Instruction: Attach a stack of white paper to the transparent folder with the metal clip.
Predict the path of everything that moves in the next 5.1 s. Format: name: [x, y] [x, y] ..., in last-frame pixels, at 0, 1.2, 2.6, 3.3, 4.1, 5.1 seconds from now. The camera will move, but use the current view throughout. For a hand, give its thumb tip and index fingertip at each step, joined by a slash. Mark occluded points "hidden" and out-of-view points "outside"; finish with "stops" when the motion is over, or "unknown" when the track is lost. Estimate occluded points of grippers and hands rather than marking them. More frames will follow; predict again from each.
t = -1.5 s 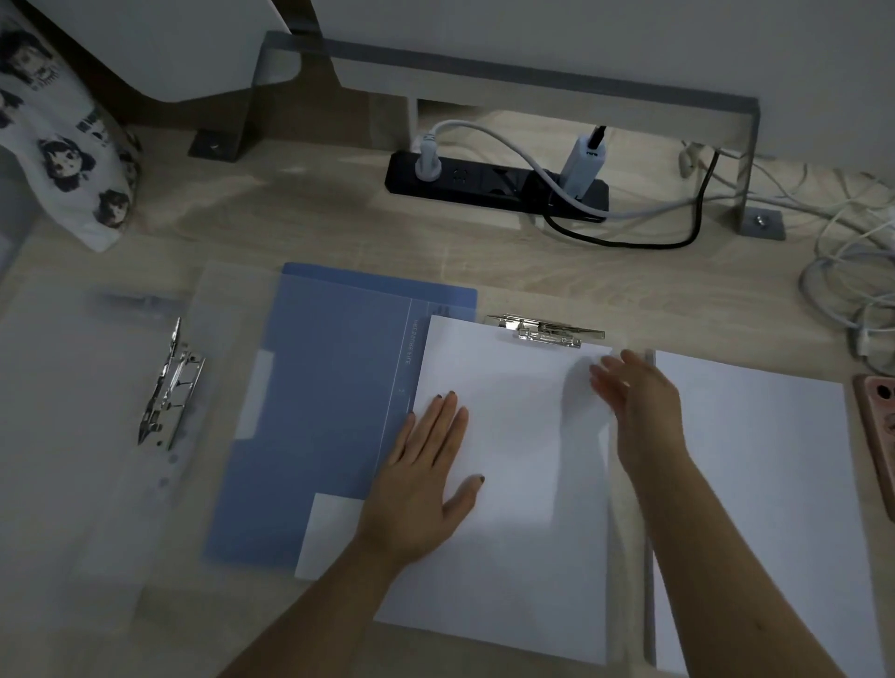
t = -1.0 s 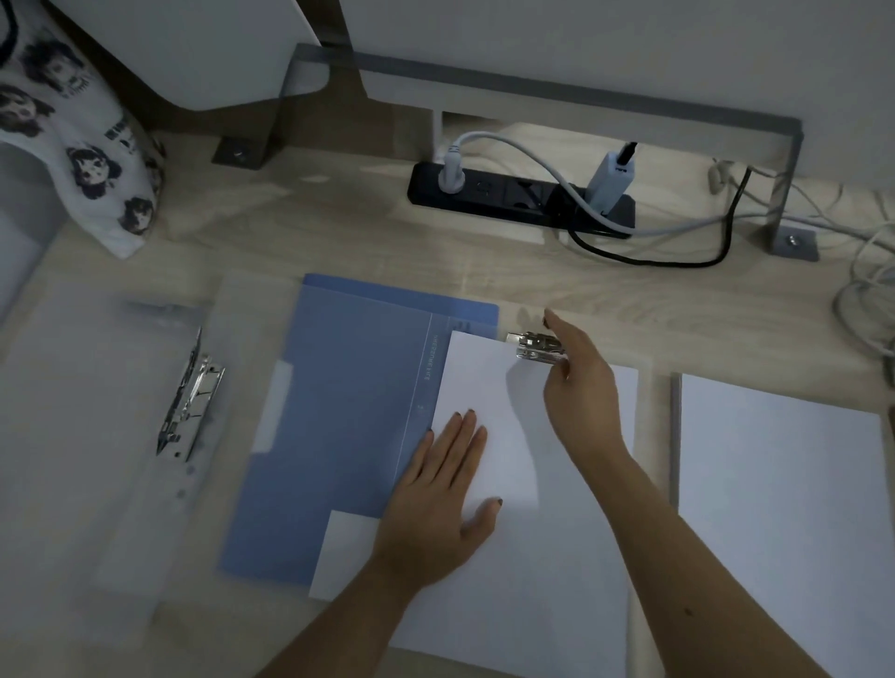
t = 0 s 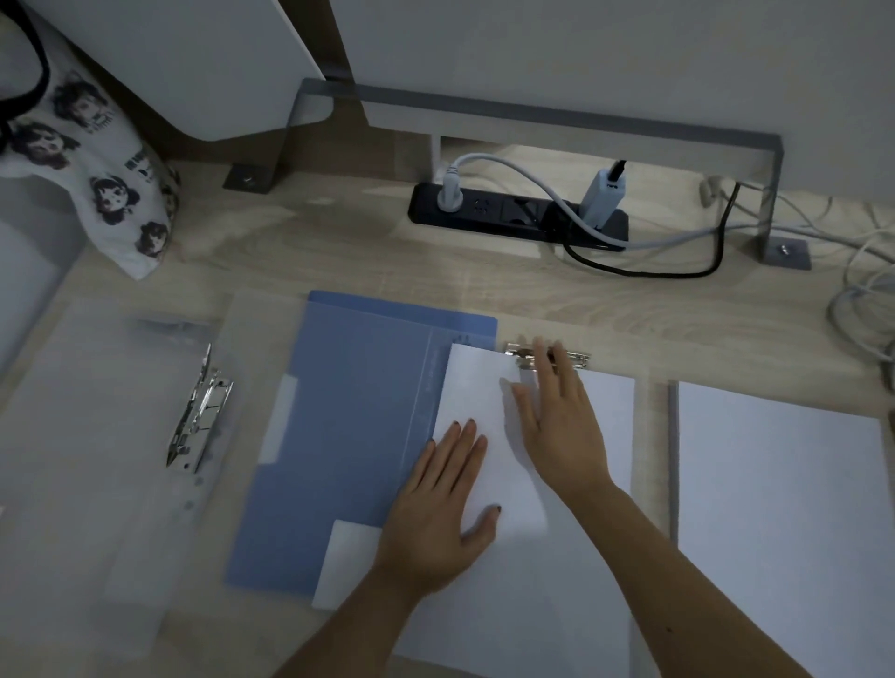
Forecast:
transparent folder with metal clips: [408, 468] [408, 468] [408, 468] [408, 468] [408, 468] [384, 471]
stack of white paper: hidden [824, 578] [833, 582] [727, 534] [306, 485] [310, 454]
left hand: [494, 496]/[478, 432] [714, 521]/[719, 518] [764, 548]/[713, 512] [635, 501]/[642, 470] [113, 470]/[126, 440] [148, 456]/[174, 436]
right hand: [513, 380]/[537, 336] [727, 554]/[741, 515] [791, 557]/[758, 526] [830, 573]/[819, 533] [374, 529]/[368, 494] [360, 507]/[360, 477]

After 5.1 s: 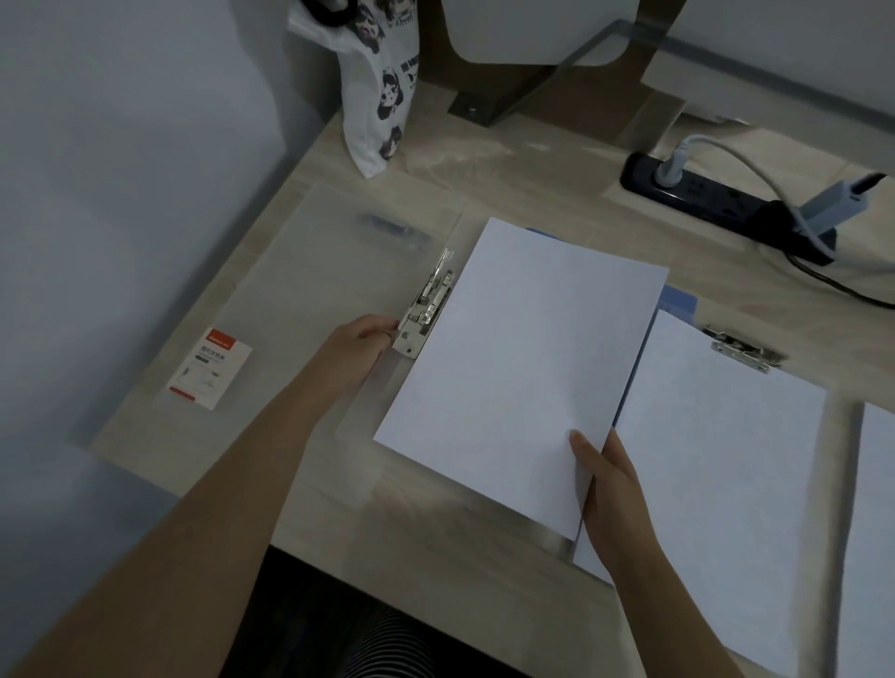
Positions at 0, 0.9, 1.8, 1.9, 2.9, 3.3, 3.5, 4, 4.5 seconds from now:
transparent folder with metal clips: [559, 412] [559, 410] [559, 409] [558, 410] [560, 412] [561, 413] [561, 413] [626, 423] [787, 489]
stack of white paper: [524, 375] [503, 371] [500, 376] [499, 377] [500, 382] [500, 381] [499, 380] [550, 379] [801, 496]
left hand: [385, 338]/[409, 326] [382, 342]/[410, 328] [435, 247]/[453, 271] [432, 245]/[444, 274] [411, 331]/[411, 356] [404, 338]/[401, 351] [399, 339]/[406, 350] [460, 312]/[482, 338] [735, 463]/[740, 439]
right hand: [573, 433]/[570, 408] [552, 435]/[551, 407] [552, 438]/[553, 411] [551, 438]/[551, 411] [554, 440]/[554, 411] [552, 439]/[554, 410] [551, 438]/[551, 416] [550, 427]/[556, 389] outside/[885, 461]

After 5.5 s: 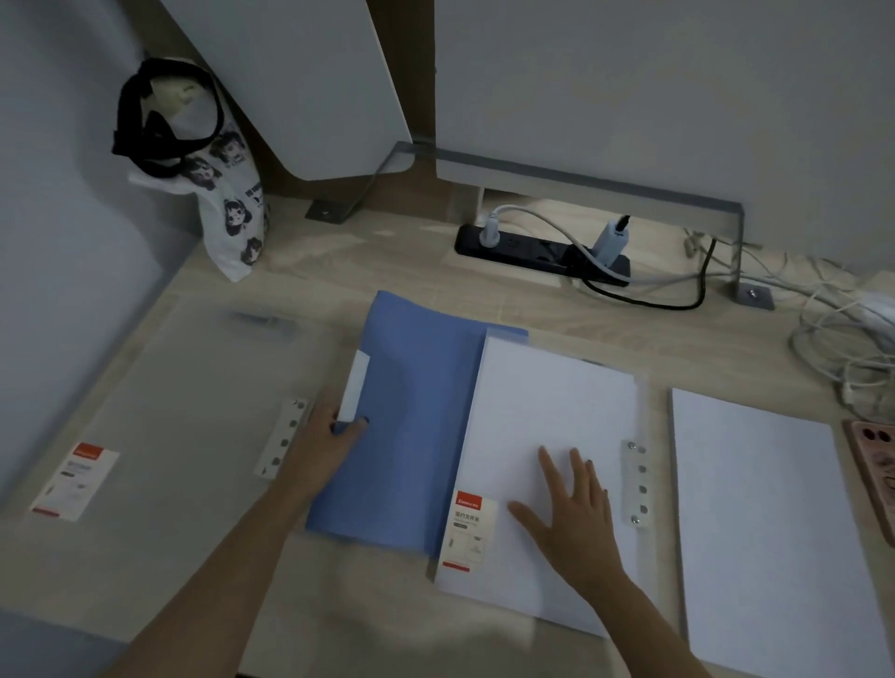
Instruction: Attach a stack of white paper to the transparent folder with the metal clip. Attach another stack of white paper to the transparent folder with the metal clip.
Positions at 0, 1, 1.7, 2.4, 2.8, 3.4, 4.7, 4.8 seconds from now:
transparent folder with metal clips: [179, 433] [179, 433] [179, 433] [229, 447] [222, 454] [615, 475] [521, 473] [521, 473]
blue folder: [406, 426] [575, 488] [473, 457] [448, 443] [448, 443] [444, 450] [259, 431] [259, 430]
left hand: [369, 413]/[366, 415] [491, 468]/[479, 467] [380, 473]/[372, 447] [148, 441]/[97, 436] [106, 448]/[102, 487] [483, 475]/[486, 441] [364, 455]/[338, 400] [393, 458]/[365, 409]
right hand: [506, 496]/[550, 439] [659, 517]/[649, 504] [537, 487]/[565, 449] [274, 475]/[279, 465] [261, 445]/[259, 420] [694, 506]/[682, 485] [595, 495]/[611, 475] [592, 494]/[615, 482]

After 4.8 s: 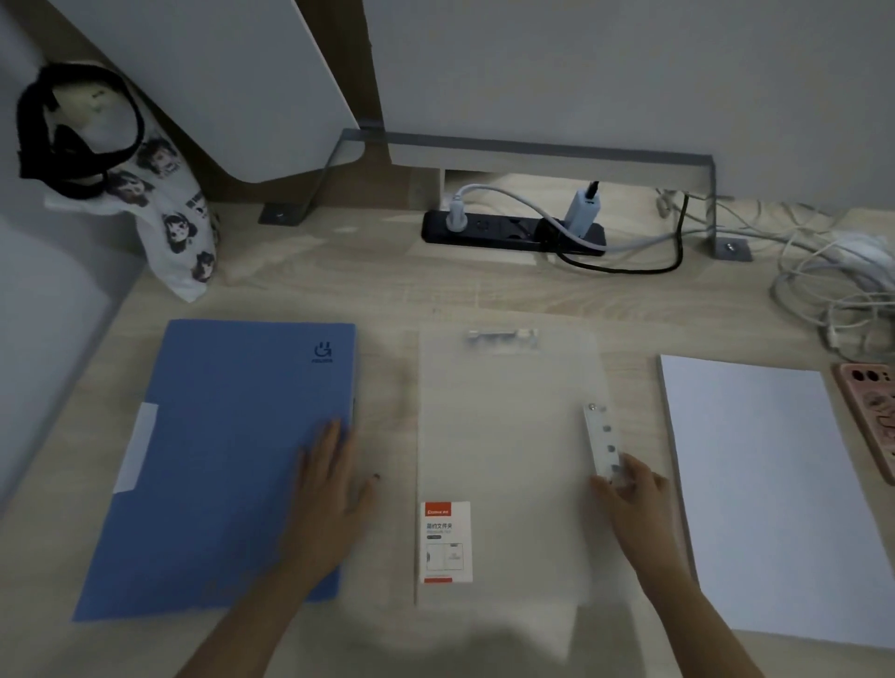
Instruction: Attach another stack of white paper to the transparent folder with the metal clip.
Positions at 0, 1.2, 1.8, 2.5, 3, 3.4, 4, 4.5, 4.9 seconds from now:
transparent folder with metal clips: [517, 461] [395, 445] [415, 461] [410, 461] [420, 464] [419, 447] stops
left hand: [381, 471]/[347, 420] [178, 427]/[192, 411] [191, 485]/[212, 473] [183, 426]/[220, 435] [235, 353]/[237, 381] [396, 373]/[381, 343] [459, 389]/[444, 357] stops
right hand: [591, 476]/[613, 459] [399, 477]/[418, 419] [428, 490]/[463, 420] [426, 492]/[463, 421] [447, 465]/[477, 466] [456, 464]/[477, 441] [494, 362]/[491, 331] [506, 324]/[511, 321] [564, 334]/[560, 327]

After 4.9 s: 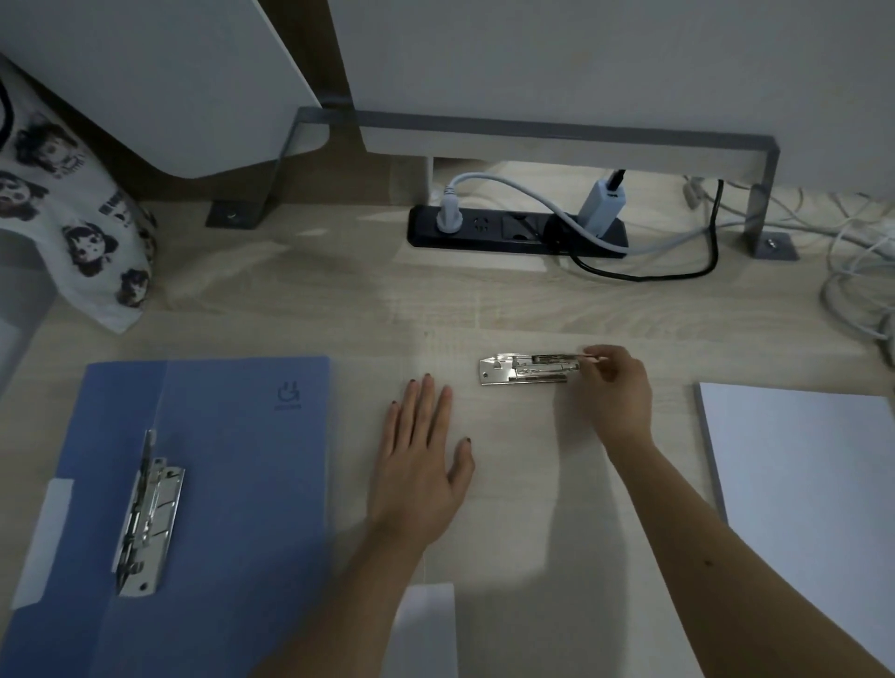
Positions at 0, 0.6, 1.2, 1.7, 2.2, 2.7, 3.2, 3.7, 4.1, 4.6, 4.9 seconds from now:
stack of white paper: hidden hidden [875, 566] outside [894, 563] [892, 563] [890, 563] [865, 558] [835, 548] [587, 550] [549, 555]
left hand: [461, 440]/[440, 388] [577, 476]/[538, 441] [776, 546]/[798, 560] [840, 565]/[846, 529] [847, 569]/[815, 510] [835, 567]/[805, 508] [836, 570]/[802, 509] [821, 532]/[767, 497] [776, 525]/[783, 494] [495, 543]/[477, 504] [457, 541]/[465, 556]
right hand: [584, 359]/[579, 349] [835, 519]/[809, 489] [806, 551]/[786, 520] [828, 545]/[805, 525] [851, 544]/[811, 518] [845, 544]/[821, 515] [838, 544]/[809, 516] [840, 539]/[795, 529] outside [696, 521]/[680, 542] [644, 517]/[637, 544]

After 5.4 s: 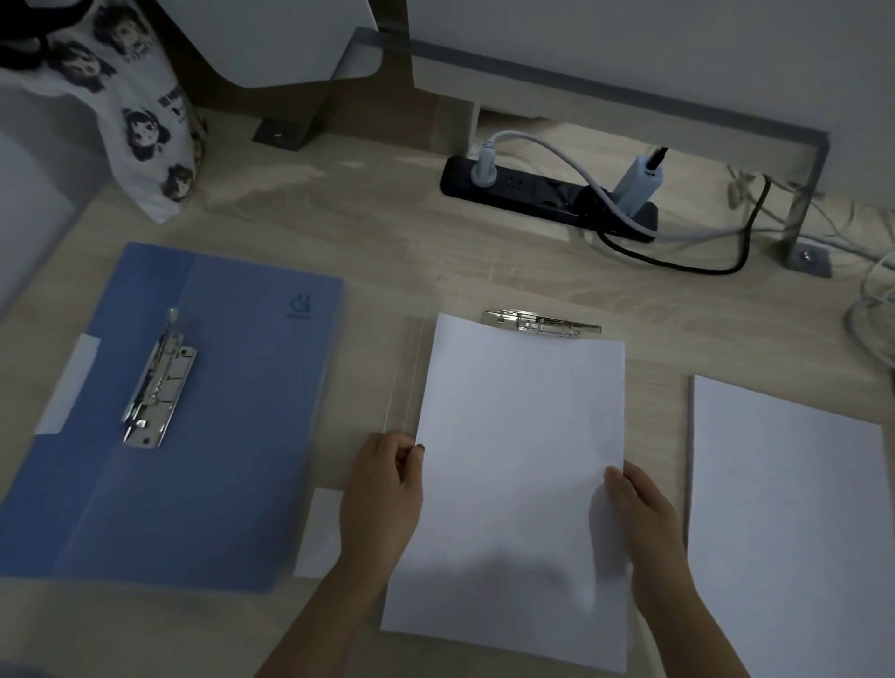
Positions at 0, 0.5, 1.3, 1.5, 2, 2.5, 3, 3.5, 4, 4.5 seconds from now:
left hand: [416, 441]/[417, 453] [413, 430]/[411, 440] [414, 438]/[403, 418] [427, 445]/[468, 383] [487, 447]/[462, 392] [486, 450]/[465, 391] [489, 450]/[466, 394] [490, 452]/[469, 398] [476, 447]/[471, 401] [735, 546]/[686, 476]
right hand: [606, 472]/[590, 486] [605, 455]/[599, 480] [602, 450]/[615, 461] [598, 455]/[608, 433] [609, 381]/[615, 357] [563, 342]/[538, 291] [485, 331]/[495, 300] [472, 334]/[493, 300] [713, 444]/[714, 418] outside/[889, 574]

